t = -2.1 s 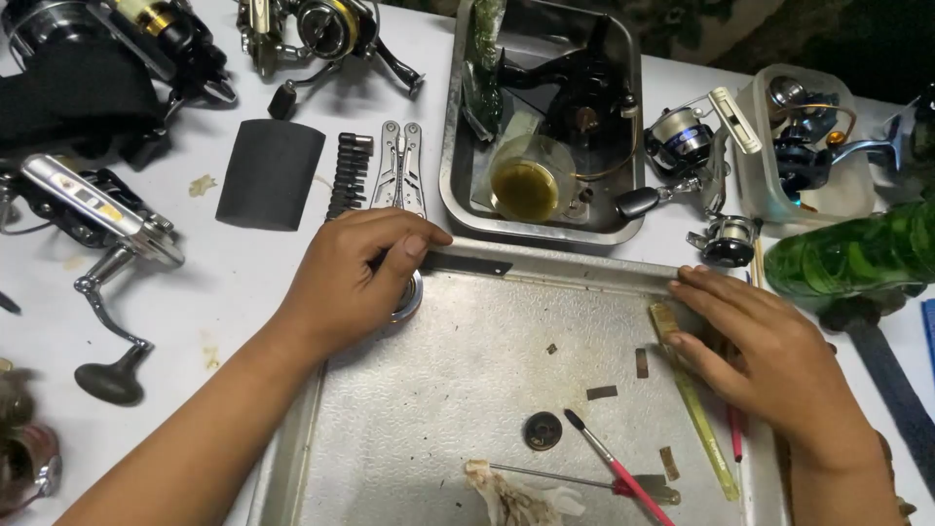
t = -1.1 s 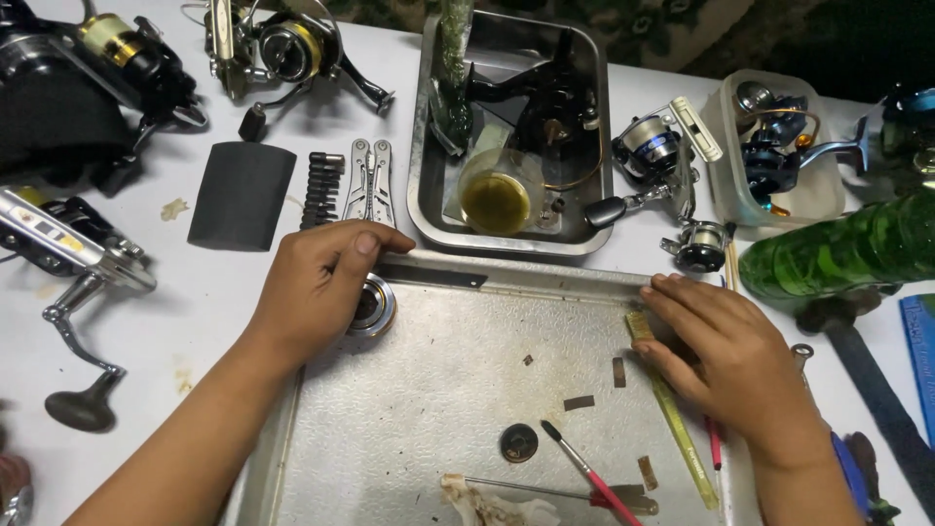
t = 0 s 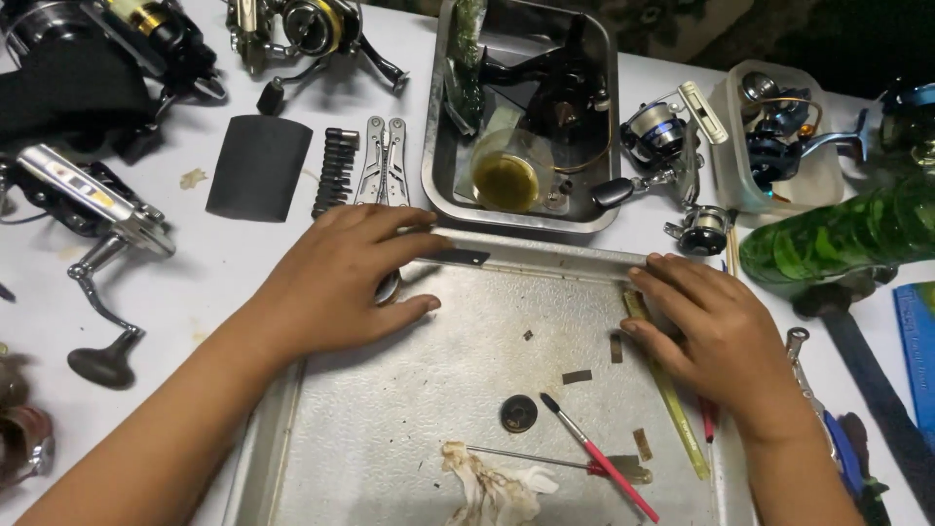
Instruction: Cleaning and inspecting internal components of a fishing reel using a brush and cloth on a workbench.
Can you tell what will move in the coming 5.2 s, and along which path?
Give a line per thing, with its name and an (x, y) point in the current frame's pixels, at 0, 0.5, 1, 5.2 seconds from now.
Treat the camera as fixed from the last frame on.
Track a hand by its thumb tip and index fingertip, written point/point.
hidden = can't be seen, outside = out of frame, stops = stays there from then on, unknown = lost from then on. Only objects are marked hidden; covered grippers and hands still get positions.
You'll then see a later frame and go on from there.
left hand: (434, 300)/(451, 243) (426, 277)/(439, 246) (423, 275)/(432, 232) unknown
right hand: (628, 324)/(635, 275) (624, 335)/(632, 269) (626, 315)/(636, 270) (599, 278)/(594, 237)

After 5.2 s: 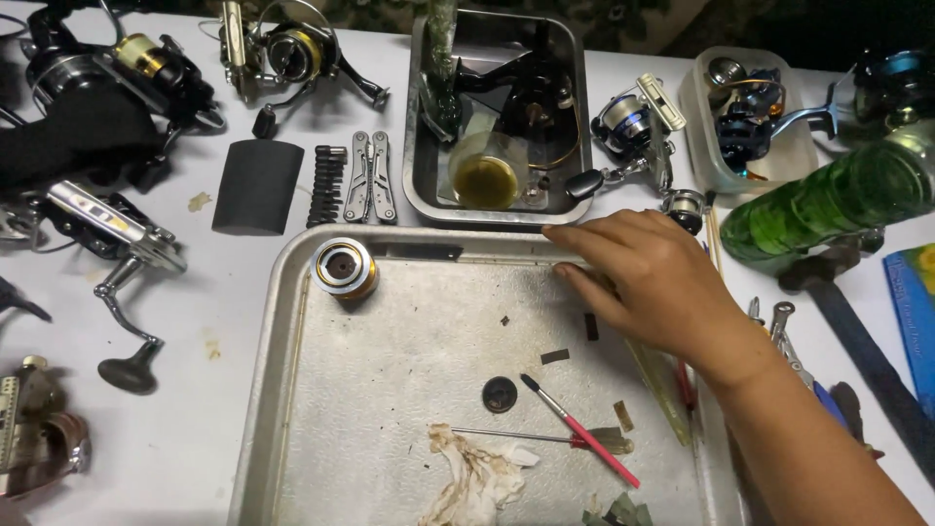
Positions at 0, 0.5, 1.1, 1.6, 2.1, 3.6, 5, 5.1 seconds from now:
red-handled paintbrush: (579, 430) (579, 430) (579, 430) (579, 430) (579, 430) (687, 260) (568, 290) (579, 269)
tiny dark square reel part: (505, 320) (505, 320) (505, 320) (505, 320) hidden (483, 241) (486, 269) (490, 261)
right hand: (560, 271)/(551, 233) (595, 259)/(586, 241) (630, 253)/(624, 239) (681, 299)/(673, 283) (700, 319)/(691, 306) (646, 266)/(635, 220) (519, 273)/(522, 267) (532, 266)/(532, 258)

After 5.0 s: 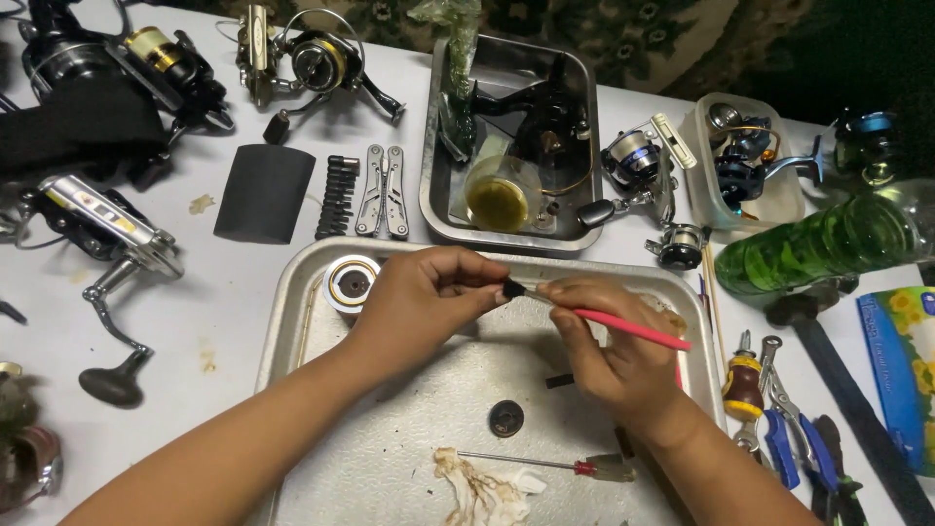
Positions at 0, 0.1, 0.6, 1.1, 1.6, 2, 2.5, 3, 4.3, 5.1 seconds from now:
red-handled paintbrush: (596, 317) (609, 297) (625, 304) (620, 314) (592, 317) (591, 320) (589, 326) (590, 326) (586, 331) (605, 308)
right hand: (548, 297)/(552, 291) (563, 291)/(564, 283) (567, 293)/(567, 285) (563, 294)/(565, 289) (544, 303)/(546, 299) (544, 307)/(545, 304) (542, 313)/(544, 307) (542, 314)/(544, 307) (547, 326)/(544, 317) (564, 298)/(563, 289)

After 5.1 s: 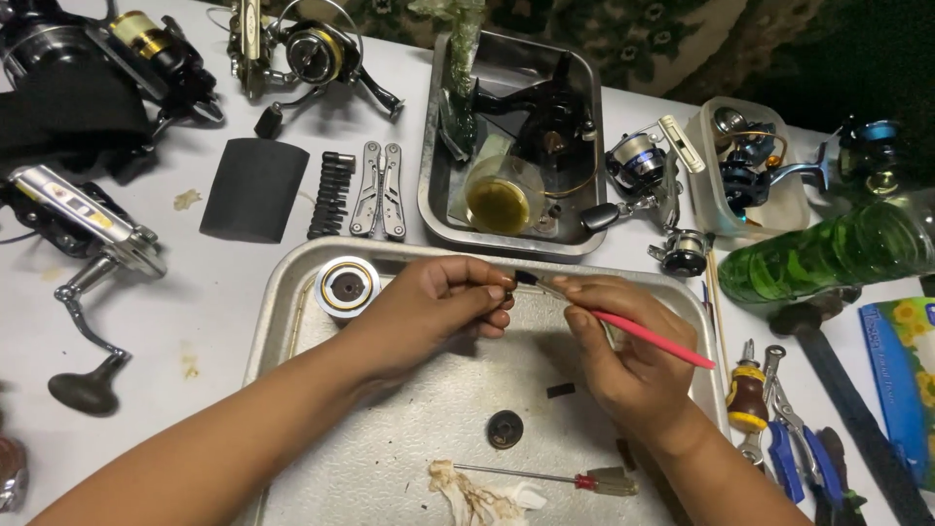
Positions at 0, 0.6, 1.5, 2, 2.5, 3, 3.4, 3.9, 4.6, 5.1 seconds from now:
red-handled paintbrush: (615, 320) (610, 317) (619, 328) (625, 328) (614, 353) (622, 344) (638, 330) (601, 332) (587, 399) (587, 399)
tiny dark square reel part: (507, 292) (507, 291) (508, 289) (508, 291) (503, 291) (507, 292) (513, 297) (518, 306) (524, 308) hidden
stained white cloth: (484, 498) (484, 498) (484, 498) (484, 498) (484, 498) (484, 498) (484, 498) (484, 498) outside (559, 333)
left hand: (502, 295)/(513, 285) (504, 295)/(512, 283) (499, 292)/(507, 285) (502, 296)/(512, 285) (500, 300)/(517, 266) (502, 300)/(515, 265) (507, 303)/(513, 290) (510, 311)/(520, 297) (516, 314)/(529, 300) (526, 325)/(536, 304)
right hand: (571, 308)/(570, 299) (566, 308)/(566, 299) (564, 317)/(562, 304) (567, 318)/(566, 306) (557, 334)/(552, 324) (563, 327)/(560, 317) (574, 316)/(573, 305) (586, 357)/(584, 331) (504, 488)/(507, 483) (567, 323)/(571, 323)

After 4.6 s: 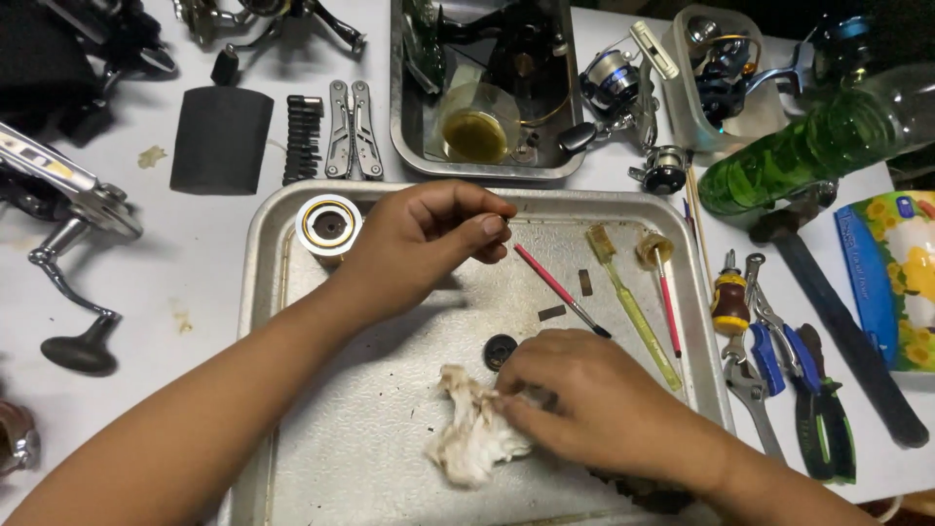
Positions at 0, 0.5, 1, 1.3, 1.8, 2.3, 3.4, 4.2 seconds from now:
stained white cloth: (476, 427) (539, 227) (520, 229) (519, 223) (513, 233) (523, 233) (554, 252) (523, 251)
left hand: (497, 228)/(509, 216) (508, 236)/(516, 217) (514, 245)/(517, 225) (508, 240)/(510, 214) (505, 244)/(514, 212) (511, 247)/(514, 215) (522, 252)/(527, 222) (509, 250)/(510, 228)
right hand: (502, 396)/(505, 394) (548, 233)/(553, 234) (556, 209)/(553, 204) (549, 214)/(553, 202) (526, 240)/(520, 236) (531, 241)/(525, 226) (548, 229)/(541, 209) (533, 245)/(526, 235)

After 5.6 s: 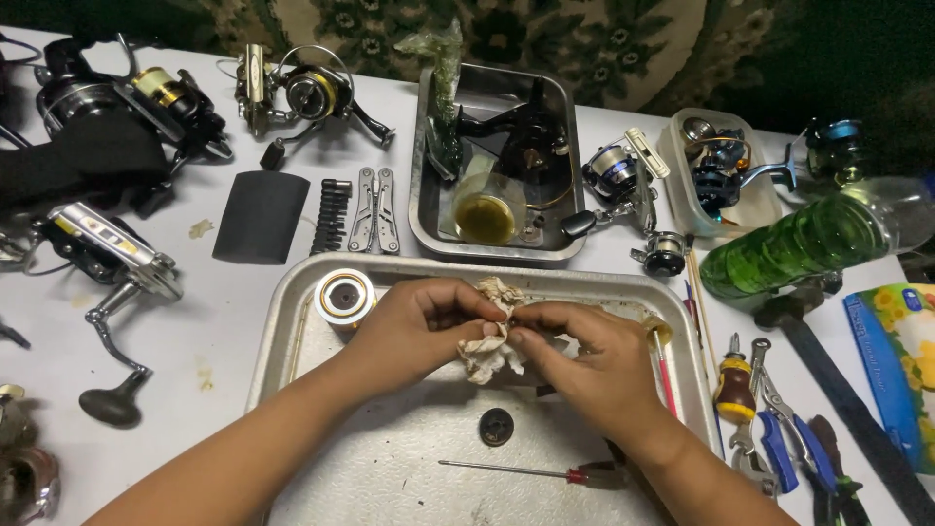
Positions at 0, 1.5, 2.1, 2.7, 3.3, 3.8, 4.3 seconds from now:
red-handled paintbrush: hidden (563, 366) (563, 366) (563, 366) (610, 293) (620, 269) (627, 287)
tiny dark square reel part: hidden (541, 293) (524, 296) (509, 275) (509, 230) (514, 249) (518, 255)
stained white cloth: (492, 335) (436, 415) (421, 446) stops
left hand: (495, 329)/(503, 317) (437, 416)/(437, 406) (518, 313)/(520, 290) (501, 284)/(498, 280) (505, 244)/(511, 223) (511, 261)/(515, 241) (511, 268)/(516, 250)
right hand: (514, 338)/(515, 316) (554, 304)/(536, 298) (533, 303)/(515, 305) (593, 366)/(586, 353) (620, 325)/(605, 311) (575, 267)/(592, 253) (558, 279)/(571, 274)

